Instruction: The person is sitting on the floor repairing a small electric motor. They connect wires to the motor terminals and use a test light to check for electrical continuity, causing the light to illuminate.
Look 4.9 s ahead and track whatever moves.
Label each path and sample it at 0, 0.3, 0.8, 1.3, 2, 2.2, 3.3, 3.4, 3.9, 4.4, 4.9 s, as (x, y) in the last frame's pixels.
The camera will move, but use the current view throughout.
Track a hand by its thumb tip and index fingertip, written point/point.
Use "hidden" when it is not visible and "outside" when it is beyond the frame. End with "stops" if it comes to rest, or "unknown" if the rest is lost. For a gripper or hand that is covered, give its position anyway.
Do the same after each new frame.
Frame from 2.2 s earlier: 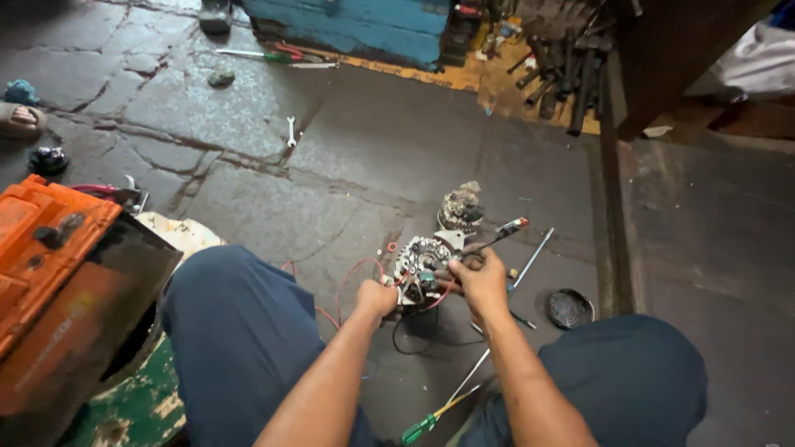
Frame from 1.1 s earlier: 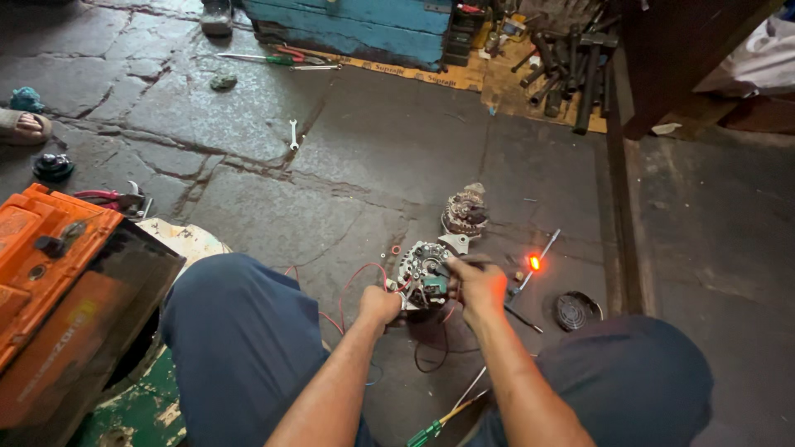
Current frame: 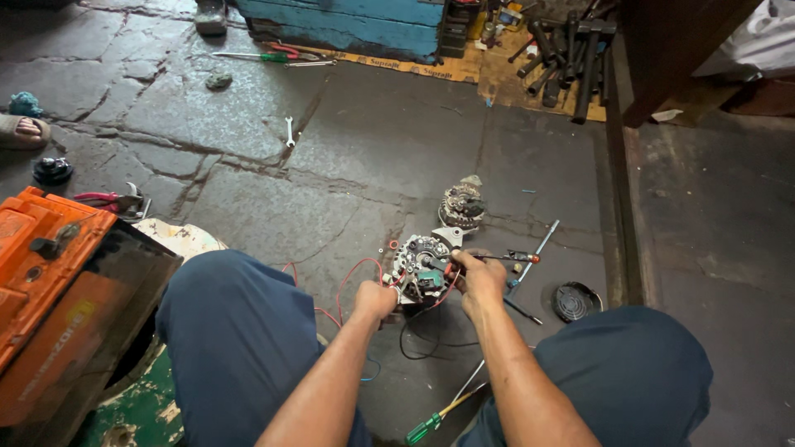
test light with orange bulb: (511, 256) (510, 251) (488, 255) (484, 251) (480, 251) (475, 252) (471, 249) (473, 246) (485, 246) (483, 249) (509, 263)
right hand: (457, 253)/(463, 254) (452, 258)/(458, 255) (436, 274)/(441, 271) (436, 273)/(439, 271) (433, 271)/(439, 269) (430, 271)/(438, 269) (431, 270)/(440, 267) (431, 269)/(440, 265) (438, 269)/(444, 268) (435, 269)/(441, 267) (446, 273)/(453, 269)

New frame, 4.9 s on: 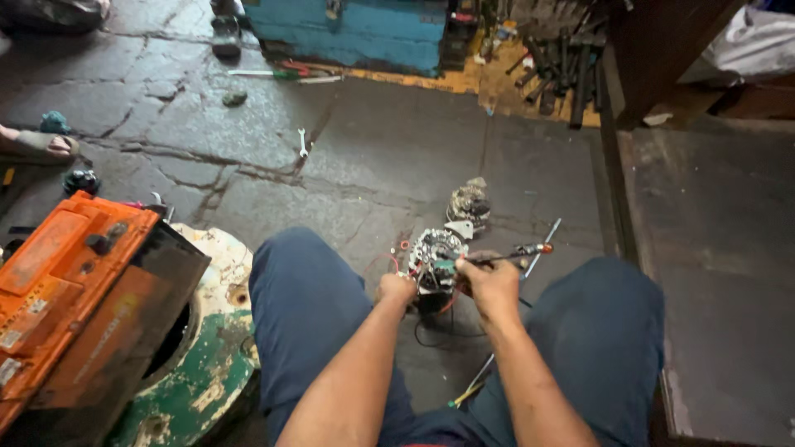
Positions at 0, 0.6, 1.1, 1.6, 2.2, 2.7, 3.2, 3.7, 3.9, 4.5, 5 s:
test light with orange bulb: (518, 252) (518, 239) (509, 264) (503, 255) (508, 252) (508, 252) (501, 253) (477, 261) (475, 259) (484, 257) (500, 257)

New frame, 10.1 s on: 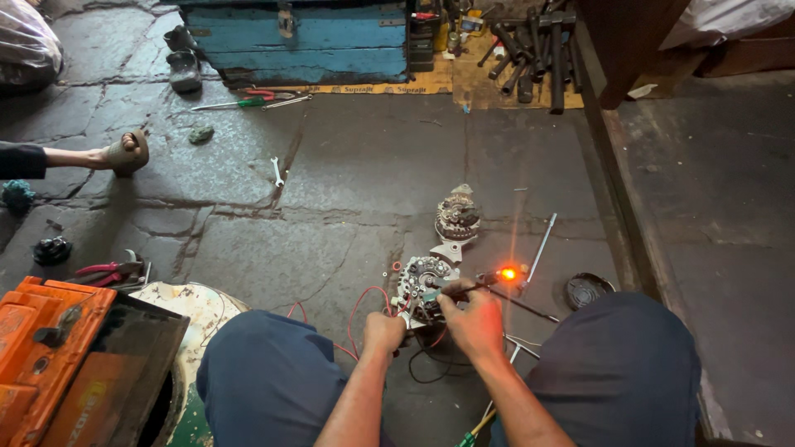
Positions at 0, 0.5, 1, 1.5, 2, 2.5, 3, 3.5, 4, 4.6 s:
test light with orange bulb: (486, 279) (484, 280) (486, 279) (505, 280) (601, 334) (715, 399) (718, 438) (687, 414) (620, 271) (501, 242)
left hand: (401, 321)/(403, 327) (400, 319)/(402, 325) (403, 320)/(399, 326) (401, 313)/(396, 314) (401, 307)/(396, 309) (402, 309)/(392, 313) (403, 317)/(399, 324) (401, 317)/(397, 322) (406, 322)/(409, 326) (401, 324)/(402, 332)
right hand: (442, 296)/(446, 289) (442, 298)/(446, 291) (443, 298)/(446, 291) (452, 293)/(453, 285) (522, 383)/(524, 376) (609, 400)/(611, 398) (607, 444)/(610, 432) (588, 441)/(593, 435) (516, 321)/(517, 311) (453, 272)/(454, 270)

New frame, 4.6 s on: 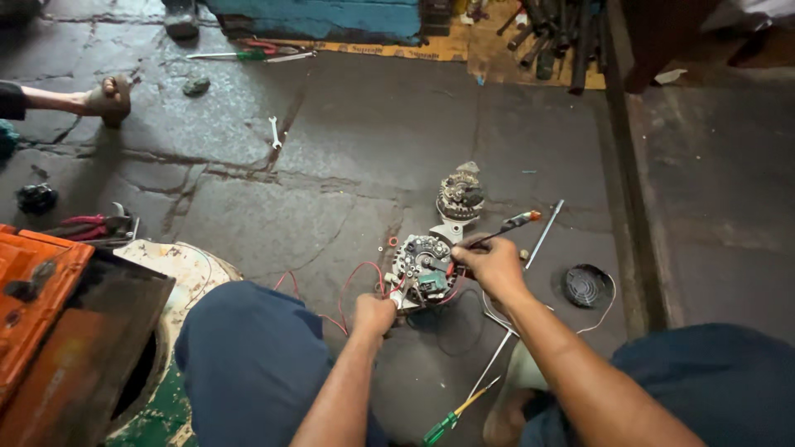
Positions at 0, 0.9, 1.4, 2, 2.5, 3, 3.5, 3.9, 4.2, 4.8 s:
test light with orange bulb: (511, 223) (478, 226) (450, 244) (419, 225) (421, 226) (421, 221) (505, 215) (522, 217) (527, 217) (540, 219)
thin blue wire: hidden hidden hidden hidden hidden (324, 285) (244, 283) (134, 280) (96, 310) hidden
thin red wire: (354, 271) (359, 270) (361, 267) hidden hidden hidden (371, 286) stops
left hand: (396, 299)/(397, 308) (404, 289)/(404, 295) (399, 290)/(400, 295) (390, 281)/(382, 295) (386, 279)/(381, 290) (383, 282)/(382, 290) (333, 230)/(325, 222) outside/(4, 225) outside outside
right hand: (456, 251)/(457, 248) (445, 256)/(444, 256) (434, 254)/(432, 237) (424, 241)/(426, 237) (427, 236)/(424, 236) (423, 236)/(424, 234) (445, 227)/(449, 224) (447, 224)/(450, 223) (449, 224)/(452, 222) (454, 228)/(455, 227)

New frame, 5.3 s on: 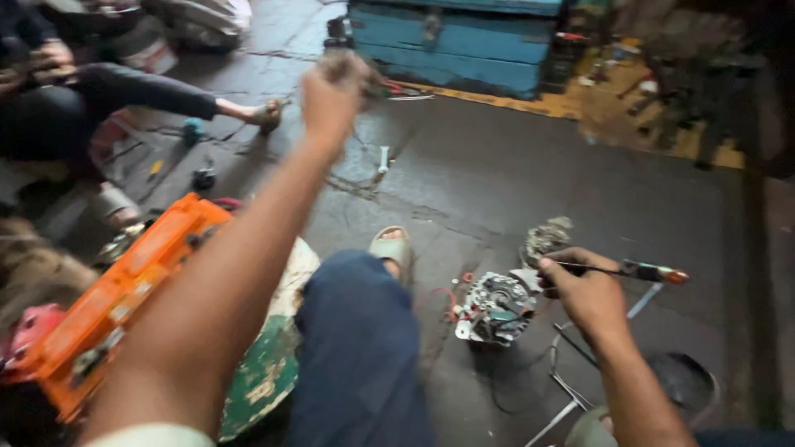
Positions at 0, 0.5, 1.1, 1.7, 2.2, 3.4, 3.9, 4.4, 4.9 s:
test light with orange bulb: (641, 271) (657, 293) (634, 297) (627, 277) (609, 295) (590, 283) (592, 278) (573, 270) (580, 275)
thin red wire: (435, 292) (435, 292) (434, 260) (444, 274) (451, 272) stops
left hand: (358, 60)/(363, 75) (449, 324)/(438, 327) (459, 318)/(447, 326) (458, 322)/(451, 326) (453, 303)/(437, 306) (460, 303)/(450, 302) stops
right hand: (544, 262)/(543, 262) (552, 281)/(552, 281) (540, 293)/(547, 299) (554, 300)/(562, 290) (540, 302)/(538, 303) (526, 288)/(524, 293) (531, 289)/(529, 295) (526, 286)/(523, 288) (527, 283)/(526, 287)

